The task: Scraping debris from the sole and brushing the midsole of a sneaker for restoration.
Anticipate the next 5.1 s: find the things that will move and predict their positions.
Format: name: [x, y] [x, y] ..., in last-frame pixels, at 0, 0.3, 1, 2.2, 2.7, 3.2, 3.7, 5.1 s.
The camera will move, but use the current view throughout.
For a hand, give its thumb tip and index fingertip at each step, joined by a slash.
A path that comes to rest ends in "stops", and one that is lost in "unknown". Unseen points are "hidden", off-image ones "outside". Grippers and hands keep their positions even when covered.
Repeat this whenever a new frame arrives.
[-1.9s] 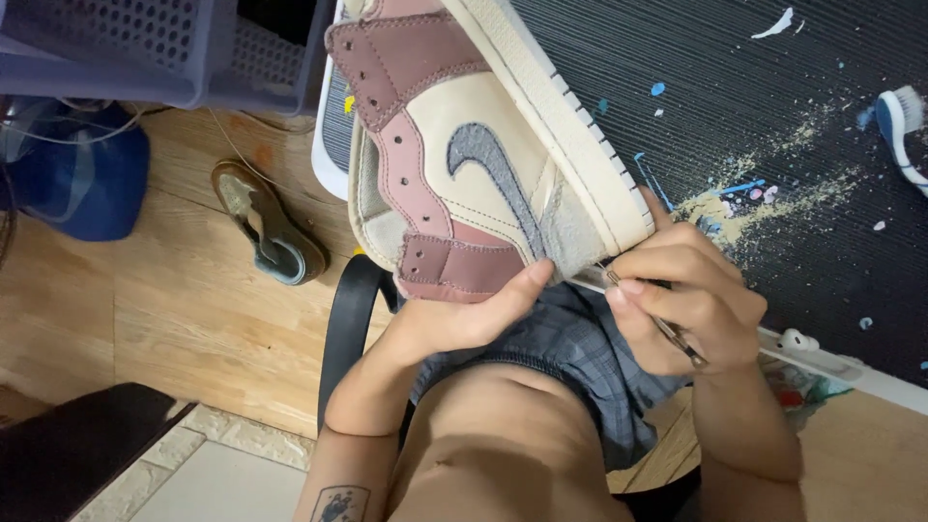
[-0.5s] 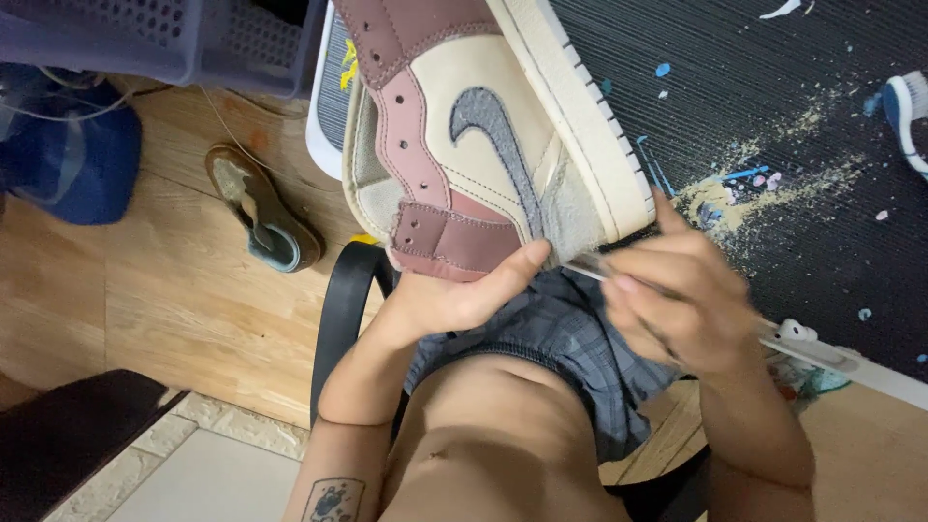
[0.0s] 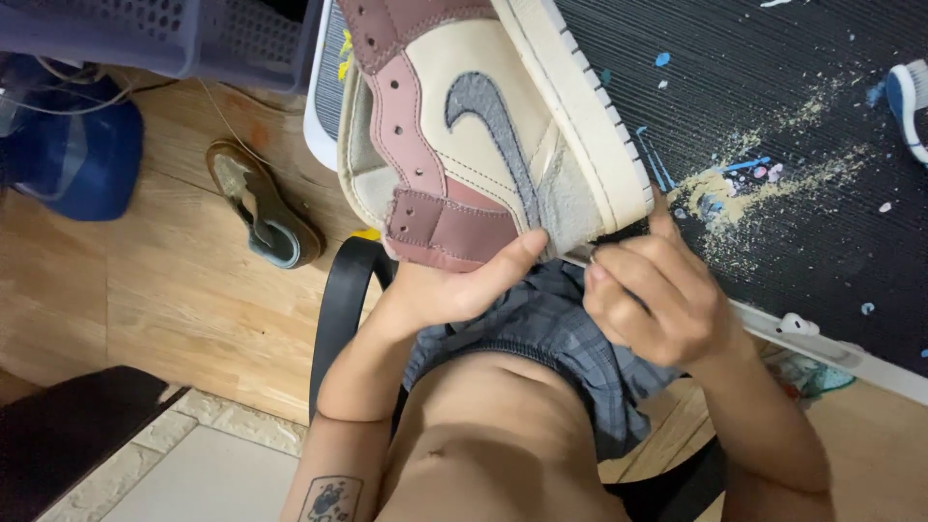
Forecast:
thin metal scraping tool: [594, 249] [585, 256] [588, 255] [586, 258] [581, 260] [609, 303] stops
left hand: [538, 231]/[523, 219] [538, 232]/[509, 233] [540, 230]/[528, 209] [537, 226]/[510, 225] [538, 228]/[528, 207] [539, 228]/[525, 210] [538, 228]/[519, 214] [540, 225]/[516, 221]
right hand: [588, 281]/[606, 283] [591, 276]/[610, 291] [586, 262]/[592, 280] [585, 286]/[592, 285] [585, 289]/[592, 288] [584, 285]/[591, 285] stops

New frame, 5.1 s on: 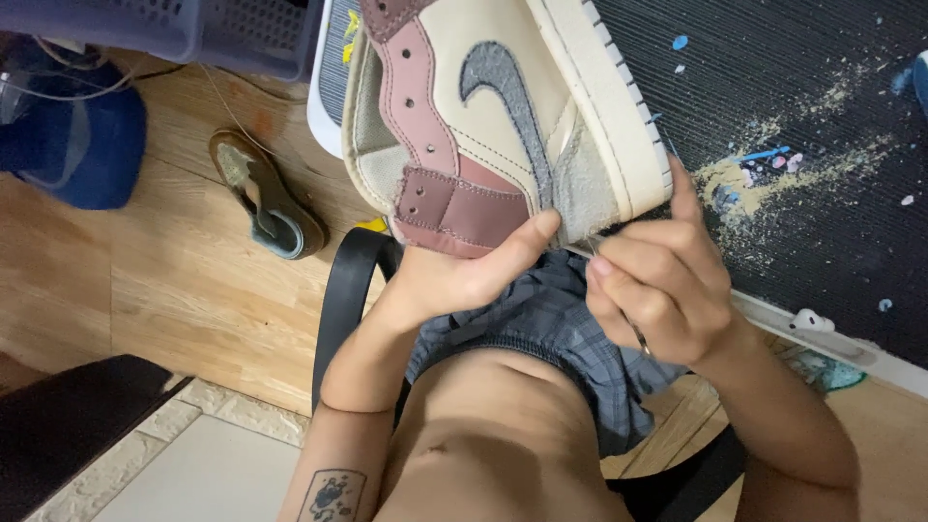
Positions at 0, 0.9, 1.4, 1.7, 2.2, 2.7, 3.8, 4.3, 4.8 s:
left hand: [553, 211]/[527, 208] [553, 211]/[515, 219] [552, 210]/[502, 226] [553, 209]/[491, 231] [552, 206]/[490, 230] [554, 207]/[492, 231] [553, 207]/[501, 225] [554, 209]/[489, 232] [552, 210]/[523, 205]
right hand: [590, 272]/[605, 274] [597, 268]/[607, 269] [591, 268]/[599, 267] [594, 272]/[595, 266] [604, 265]/[604, 261] [603, 264]/[606, 264] [613, 259]/[613, 256] stops

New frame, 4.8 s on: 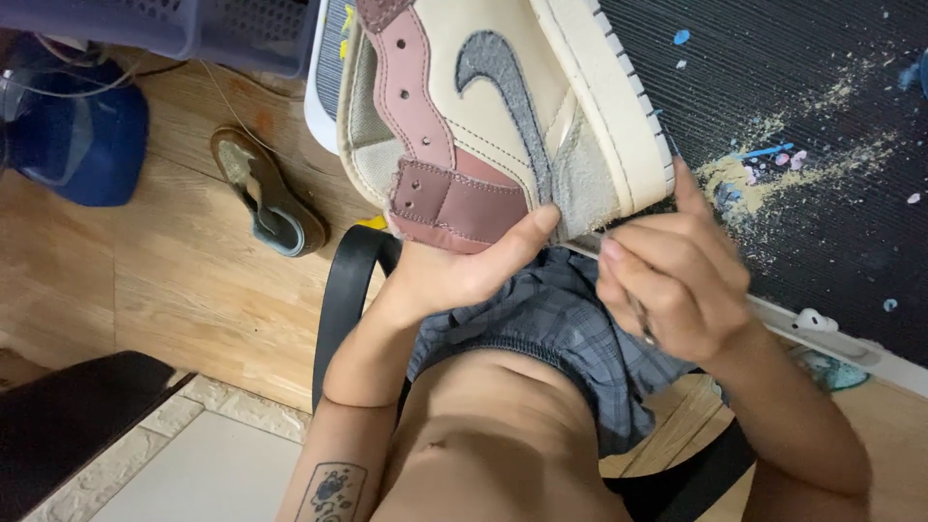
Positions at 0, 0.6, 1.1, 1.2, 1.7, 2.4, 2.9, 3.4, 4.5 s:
thin metal scraping tool: [631, 290] [642, 287] [611, 246] [641, 294] [649, 285] [619, 242] [630, 290] [625, 295] [621, 294]
left hand: [551, 208]/[523, 202] [553, 208]/[507, 220] [553, 210]/[514, 218] [555, 210]/[502, 227] [554, 209]/[488, 230] [554, 209]/[525, 206] [553, 205]/[509, 220] [556, 205]/[501, 223] [553, 204]/[500, 226]
right hand: [612, 259]/[614, 255] [619, 256]/[624, 257] [609, 256]/[613, 261] [612, 256]/[618, 255] [631, 252]/[630, 249] [621, 254]/[622, 257] [610, 256]/[612, 259] [592, 267]/[602, 265] [606, 261]/[604, 258]

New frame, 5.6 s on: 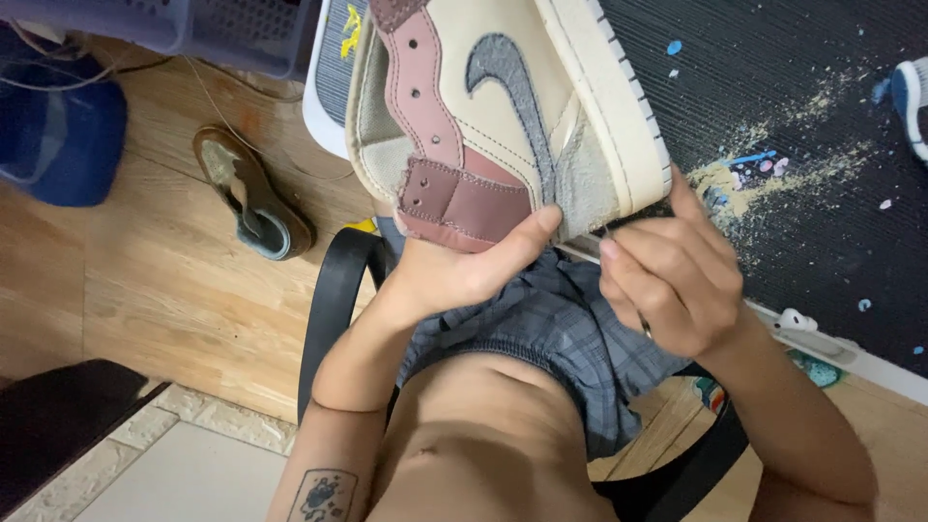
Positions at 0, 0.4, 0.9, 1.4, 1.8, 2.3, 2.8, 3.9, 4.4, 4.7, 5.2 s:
cream and pink high-top sneaker: [508, 100] [506, 99] [506, 99] [506, 100] [509, 99] [495, 101] [519, 192] [493, 337] stops
thin metal scraping tool: [628, 287] [636, 289] [624, 289] [621, 286] [606, 261] [616, 295] [708, 365] [643, 380] [590, 390] [599, 386] [610, 403]
left hand: [554, 205]/[518, 213] [556, 206]/[507, 217] [553, 208]/[513, 212] [553, 206]/[522, 213] [553, 205]/[509, 219] [555, 245]/[495, 204] [596, 347]/[463, 310] [472, 306]/[464, 321] [490, 309]/[448, 334] stops
right hand: [605, 259]/[606, 251] [614, 265]/[614, 251] [609, 262]/[609, 254] [600, 253]/[604, 251] [597, 258]/[609, 266] [592, 265]/[596, 261] [657, 343]/[671, 321] [612, 384]/[601, 383] [557, 391]/[550, 382] [568, 368]/[564, 383] [659, 391]/[573, 398]

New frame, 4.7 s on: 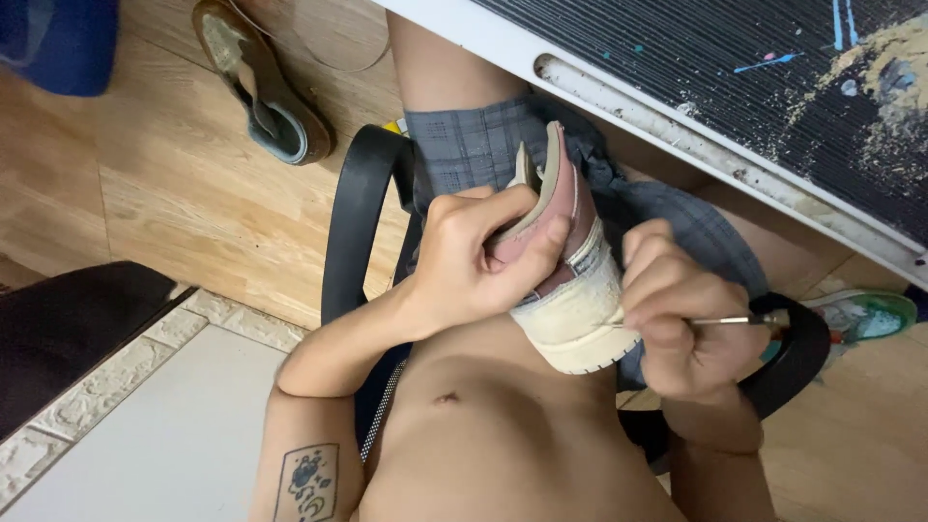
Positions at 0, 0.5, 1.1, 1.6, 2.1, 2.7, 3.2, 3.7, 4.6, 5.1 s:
cream and pink high-top sneaker: [566, 264] [568, 259] [583, 263] [590, 252] [599, 252] [598, 252] [604, 255] [608, 260] [618, 258] [617, 261]
thin metal scraping tool: [696, 320] [704, 341] [751, 314] [722, 341] [748, 297] [722, 356] [758, 324] [777, 311] [783, 336] [741, 367]
left hand: [558, 218]/[502, 250] [559, 216]/[503, 252] [561, 229]/[506, 266] [568, 220]/[515, 260] [576, 218]/[525, 258] [585, 216]/[529, 254] [591, 214]/[540, 253] [590, 216]/[541, 251] [607, 214]/[560, 251] [611, 220]/[561, 258]
right hand: [658, 297]/[645, 314] [787, 332]/[649, 331] [692, 280]/[683, 313] [684, 320]/[658, 325] [750, 318]/[669, 329] [686, 340]/[657, 332] [758, 343]/[666, 332] [711, 296]/[687, 318] [707, 303]/[687, 321] [752, 364]/[679, 340]

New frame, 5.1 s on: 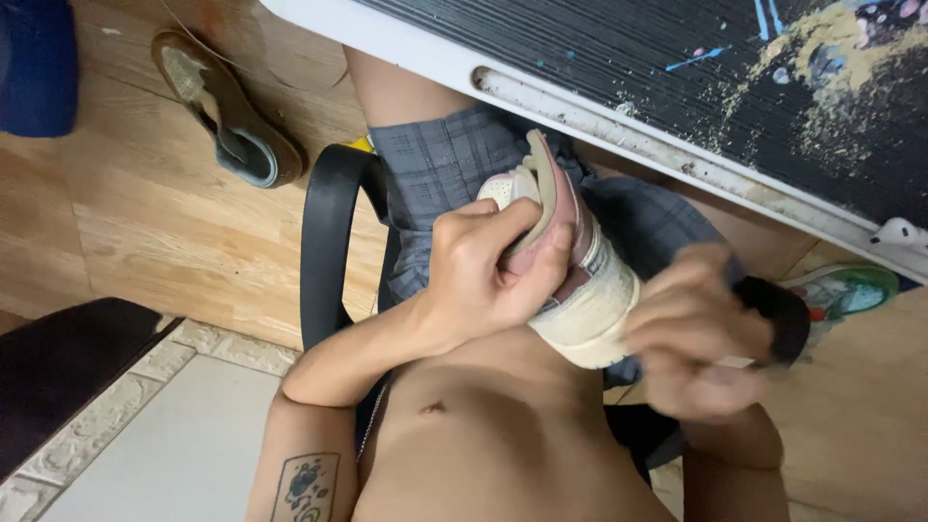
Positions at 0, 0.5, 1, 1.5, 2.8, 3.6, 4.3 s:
thin metal scraping tool: [703, 358] [702, 338] [727, 307] [703, 283] [698, 317] [706, 342] [709, 324]
right hand: [711, 356]/[645, 335] [643, 336]/[637, 320] [656, 319]/[641, 313] [688, 288]/[643, 305] [639, 324]/[631, 306] [669, 305]/[645, 305] [668, 298]/[649, 299]

